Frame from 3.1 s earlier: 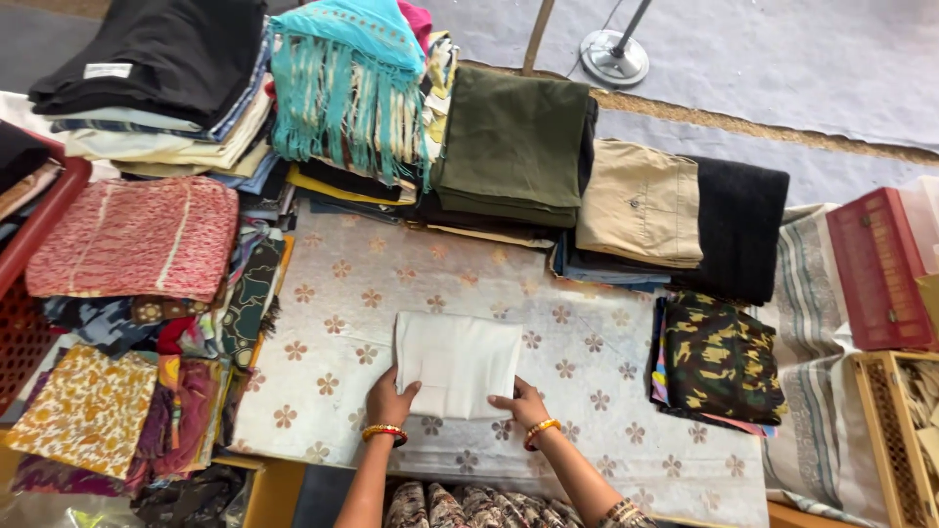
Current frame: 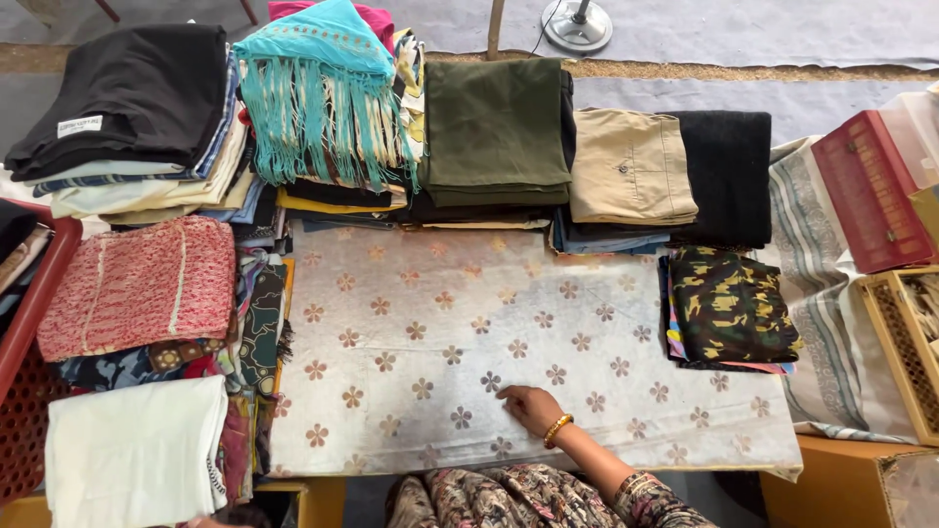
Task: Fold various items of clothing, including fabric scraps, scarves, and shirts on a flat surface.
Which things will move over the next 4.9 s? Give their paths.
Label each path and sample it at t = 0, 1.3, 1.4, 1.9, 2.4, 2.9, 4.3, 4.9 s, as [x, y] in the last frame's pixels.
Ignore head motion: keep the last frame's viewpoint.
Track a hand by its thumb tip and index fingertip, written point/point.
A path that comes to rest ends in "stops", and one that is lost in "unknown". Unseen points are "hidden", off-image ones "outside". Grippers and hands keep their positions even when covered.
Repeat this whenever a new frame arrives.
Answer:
folded white garment: [135, 455] [135, 455] [135, 455] [152, 454] [125, 451] [368, 345] [690, 323] [758, 307]
left hand: [208, 509]/[238, 500] [332, 408]/[332, 391] [282, 412]/[284, 402] [232, 467]/[208, 458] [122, 500]/[109, 500] [394, 401]/[394, 361] [616, 304]/[676, 307] [472, 343]/[489, 336]
right hand: [507, 408]/[499, 396] [565, 369]/[573, 343] [559, 362]/[567, 338] [439, 373]/[430, 352] [412, 403]/[399, 385] [400, 376]/[385, 350] [724, 355]/[725, 343] [687, 325]/[721, 291]

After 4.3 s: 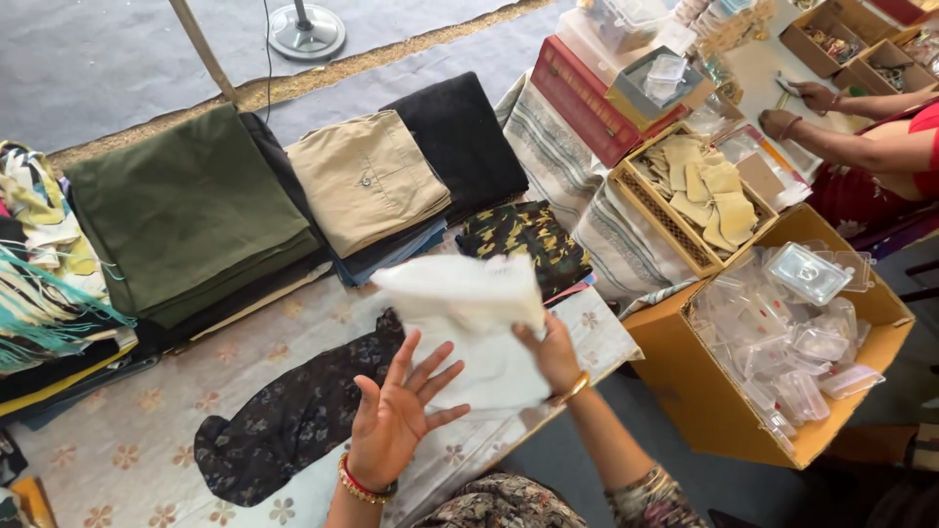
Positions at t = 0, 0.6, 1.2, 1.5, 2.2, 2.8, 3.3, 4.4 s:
folded white garment: [467, 320] [531, 256] stops
dark floral fabric scrap: [301, 414] [301, 414] [282, 373] [278, 381] [328, 438] [333, 428] [332, 425] [336, 384]
left hand: [352, 379]/[423, 335] [290, 446]/[310, 422] [270, 446]/[236, 427] [257, 481]/[245, 462] outside [255, 450]/[239, 438] [240, 448]/[207, 432] [230, 487]/[240, 468]
right hand: [512, 326]/[511, 312] [490, 298]/[502, 252] [396, 353]/[384, 319] [372, 379]/[362, 352] [442, 380]/[435, 379] [408, 370]/[395, 347] [419, 363]/[419, 353] [442, 361]/[435, 360]

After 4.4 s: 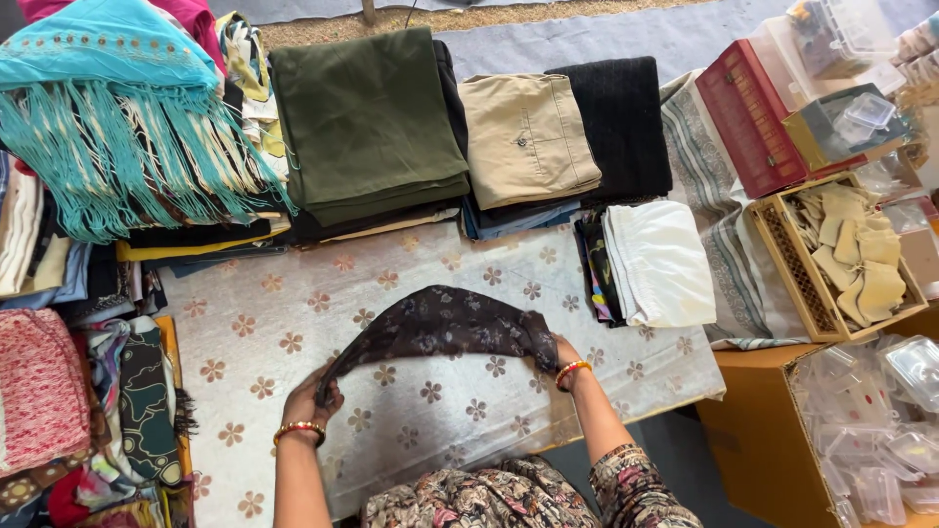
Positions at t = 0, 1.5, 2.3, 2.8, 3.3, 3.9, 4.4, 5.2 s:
dark floral fabric scrap: [440, 320] [440, 353] [428, 354] [431, 280] [415, 294] [419, 343] [418, 348] [398, 282]
left hand: [322, 375]/[332, 362] [375, 353]/[373, 334] [338, 349]/[337, 337] [298, 291]/[283, 286] [315, 360]/[319, 350] [328, 410]/[330, 403] [320, 423]/[317, 415] [292, 352]/[295, 337]
right hand: [536, 334]/[528, 331] [513, 343]/[507, 327] [537, 312]/[537, 296] [573, 254]/[572, 246] [546, 319]/[539, 312] [543, 363]/[539, 358] [549, 376]/[544, 370] [558, 290]/[554, 283]

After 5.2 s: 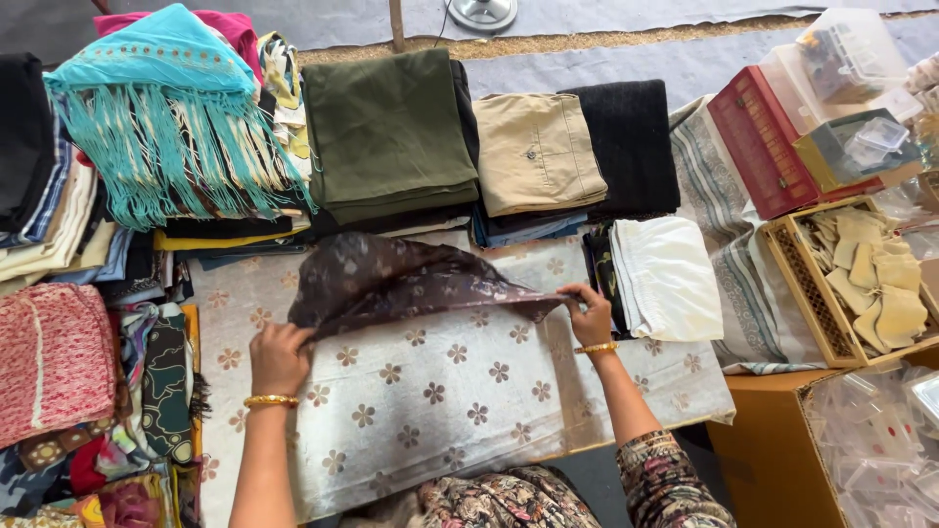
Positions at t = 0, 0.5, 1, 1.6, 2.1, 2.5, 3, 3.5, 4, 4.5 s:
dark floral fabric scrap: [411, 282] [434, 327] [444, 360] [440, 352] [442, 355] [440, 345] [437, 340] [436, 339] [442, 338] [441, 350]
left hand: [309, 343]/[313, 329] [329, 400]/[329, 390] [353, 448]/[354, 427] [342, 401]/[339, 396] [351, 402]/[340, 397] [329, 374]/[326, 375] [327, 374]/[323, 375] [340, 387]/[327, 374] [331, 385]/[318, 367] [328, 393]/[319, 374]
right hand: [564, 296]/[561, 289] [558, 358]/[551, 350] [555, 388]/[550, 379] [555, 334]/[551, 340] [550, 371]/[545, 326] [549, 344]/[561, 310] [545, 389]/[548, 345] [557, 358]/[559, 354] [576, 322]/[585, 304] [568, 359]/[575, 338]

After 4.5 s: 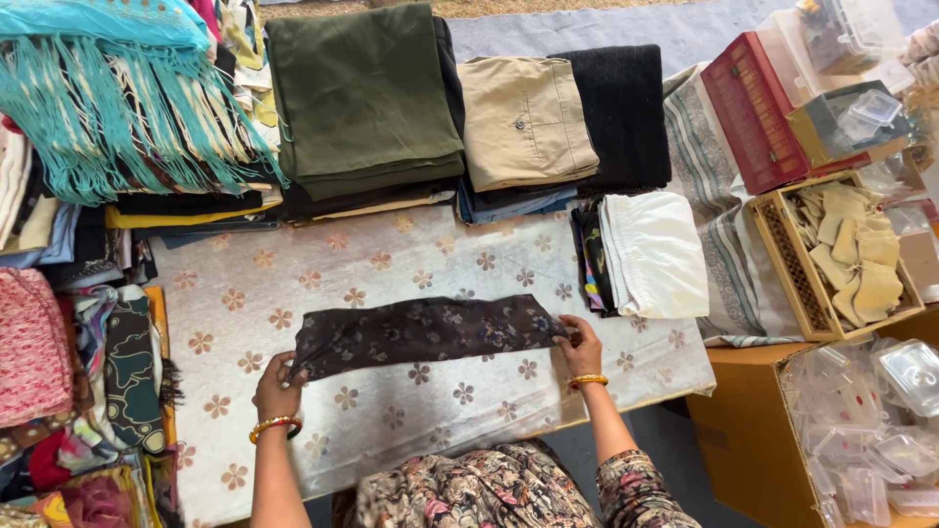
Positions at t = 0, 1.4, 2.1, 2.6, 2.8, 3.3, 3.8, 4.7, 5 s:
dark floral fabric scrap: [425, 330] [403, 318] [381, 267] [401, 314] [401, 318] [403, 319] [380, 328] [374, 328] [372, 331]
left hand: [308, 375]/[297, 356] [273, 371]/[280, 365] [240, 324]/[238, 320] [288, 360]/[280, 358] [289, 371]/[280, 364] [414, 366]/[422, 336] [370, 346]/[368, 331] [309, 342]/[278, 342] [300, 362]/[292, 369]
right hand: [555, 337]/[562, 316] [536, 320]/[535, 315] [520, 264]/[515, 257] [522, 296]/[527, 292] [524, 303]/[534, 286] [518, 304]/[532, 280] [393, 340]/[389, 307] stops

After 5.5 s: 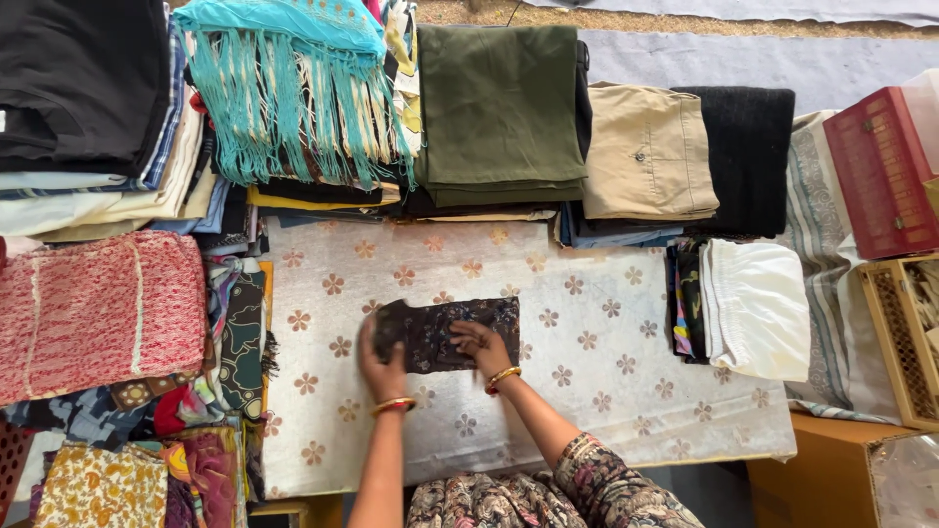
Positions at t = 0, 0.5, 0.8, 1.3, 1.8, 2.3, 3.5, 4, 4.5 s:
dark floral fabric scrap: [445, 334] [462, 333] [469, 329] [472, 325] [473, 319] [467, 327] [467, 331] [473, 331] [468, 343]
left hand: [400, 345]/[370, 319] [477, 350]/[460, 314] [461, 343]/[463, 321] [458, 356]/[460, 328] [478, 340]/[475, 314] [501, 326]/[488, 297] [472, 347]/[451, 311] [450, 361]/[445, 343] [443, 370]/[441, 334]
right hand: [462, 348]/[453, 322] [483, 334]/[490, 314] [501, 331]/[508, 310] [470, 339]/[458, 319] [475, 340]/[480, 305] [478, 347]/[477, 311] [500, 349]/[515, 315] [509, 349]/[510, 331] [509, 361]/[498, 339]

